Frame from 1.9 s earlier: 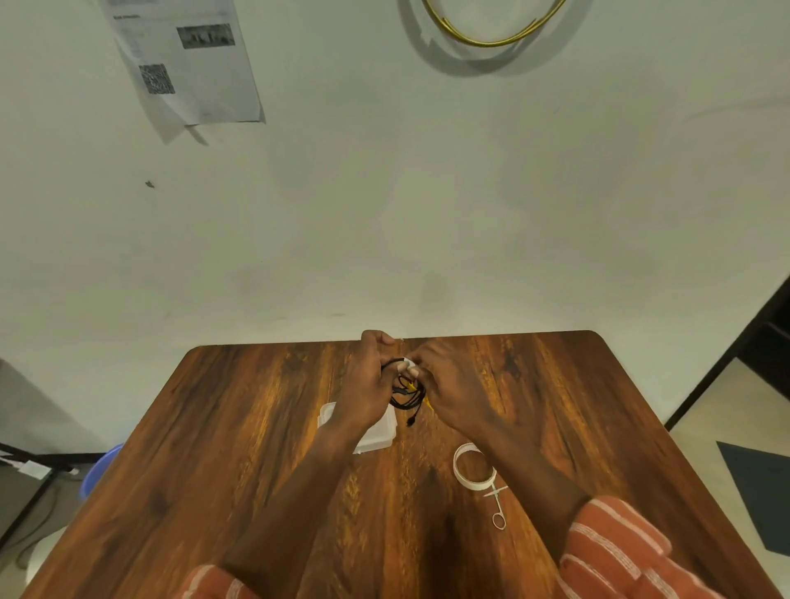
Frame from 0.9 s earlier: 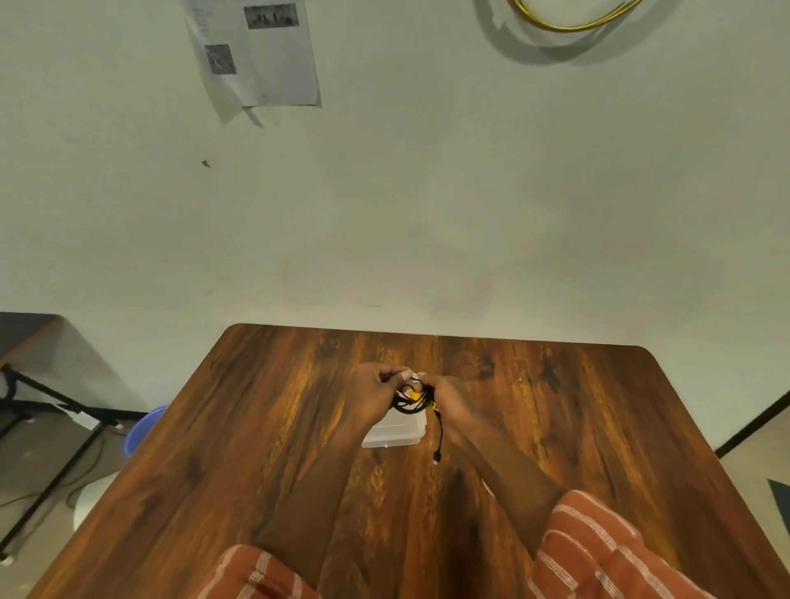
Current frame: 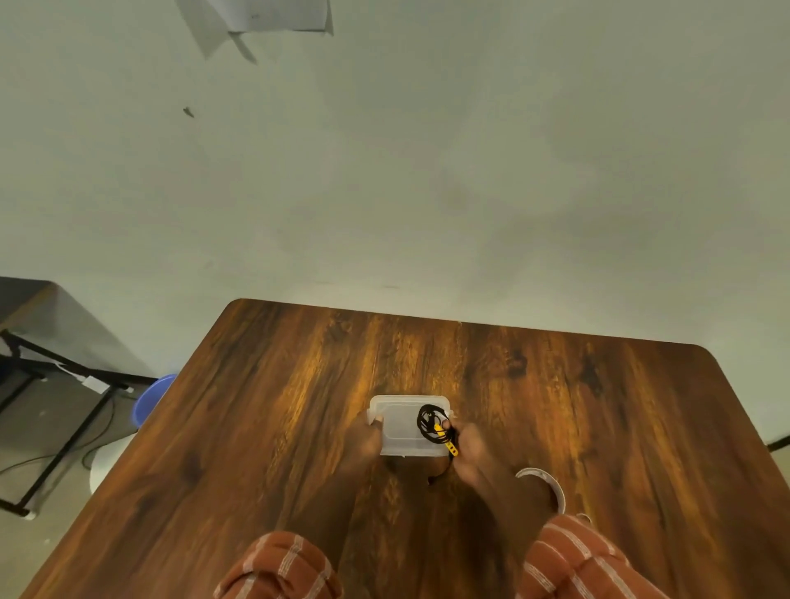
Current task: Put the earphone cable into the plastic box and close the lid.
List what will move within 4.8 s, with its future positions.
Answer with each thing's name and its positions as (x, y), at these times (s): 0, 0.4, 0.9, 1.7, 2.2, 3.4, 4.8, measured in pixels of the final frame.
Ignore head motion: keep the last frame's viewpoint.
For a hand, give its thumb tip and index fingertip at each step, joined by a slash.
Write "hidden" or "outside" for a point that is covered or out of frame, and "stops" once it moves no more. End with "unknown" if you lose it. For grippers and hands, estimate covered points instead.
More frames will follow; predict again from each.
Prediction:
coiled black earphone cable: (434, 424) (470, 498) (478, 523) (438, 517) (447, 520) stops
clear plastic lid: (409, 420) (443, 486) (441, 508) (323, 484) (428, 444) (450, 494) (447, 480)
clear plastic box: (409, 430) (442, 493) (442, 513) (442, 513) (442, 513) (449, 505) (446, 489)
left hand: (378, 420)/(372, 418) (401, 473)/(396, 466) (387, 472)/(397, 476) (270, 500)/(269, 492) (390, 441)/(389, 429) (403, 494)/(400, 475) (408, 487)/(399, 483)
right hand: (453, 427)/(446, 436) (482, 493)/(472, 500) (491, 486)/(478, 498) (449, 481)/(447, 489) (501, 434)/(482, 467) (490, 520)/(492, 511) (484, 495)/(508, 504)

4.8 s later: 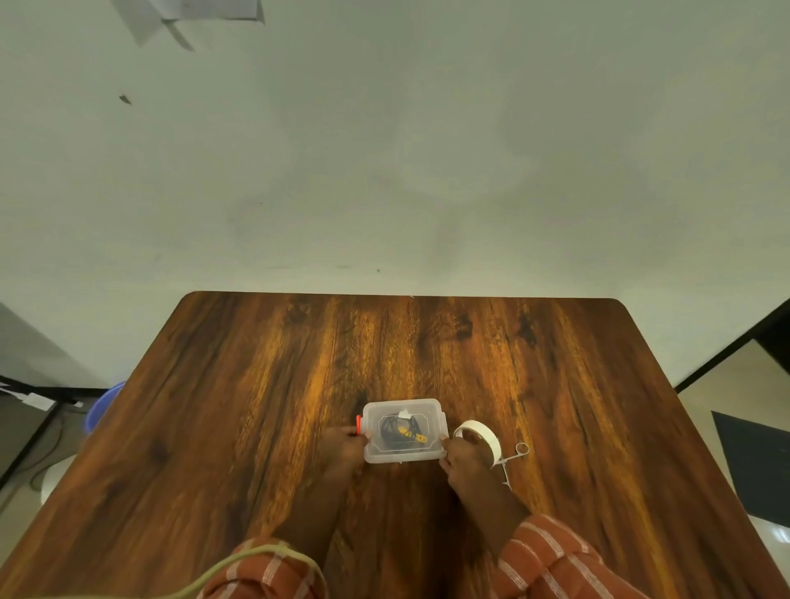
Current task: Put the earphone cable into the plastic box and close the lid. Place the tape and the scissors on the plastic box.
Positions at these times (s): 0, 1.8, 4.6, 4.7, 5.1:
white tape roll: (476, 443) (382, 422) stops
small metal scissors: (509, 461) (509, 461) hidden hidden (426, 429)
left hand: (369, 437)/(361, 436) (342, 430)/(346, 431) (373, 435)/(365, 411) (372, 433)/(364, 408) (382, 450)/(367, 406)
right hand: (437, 436)/(459, 443) (403, 441)/(400, 415) unknown

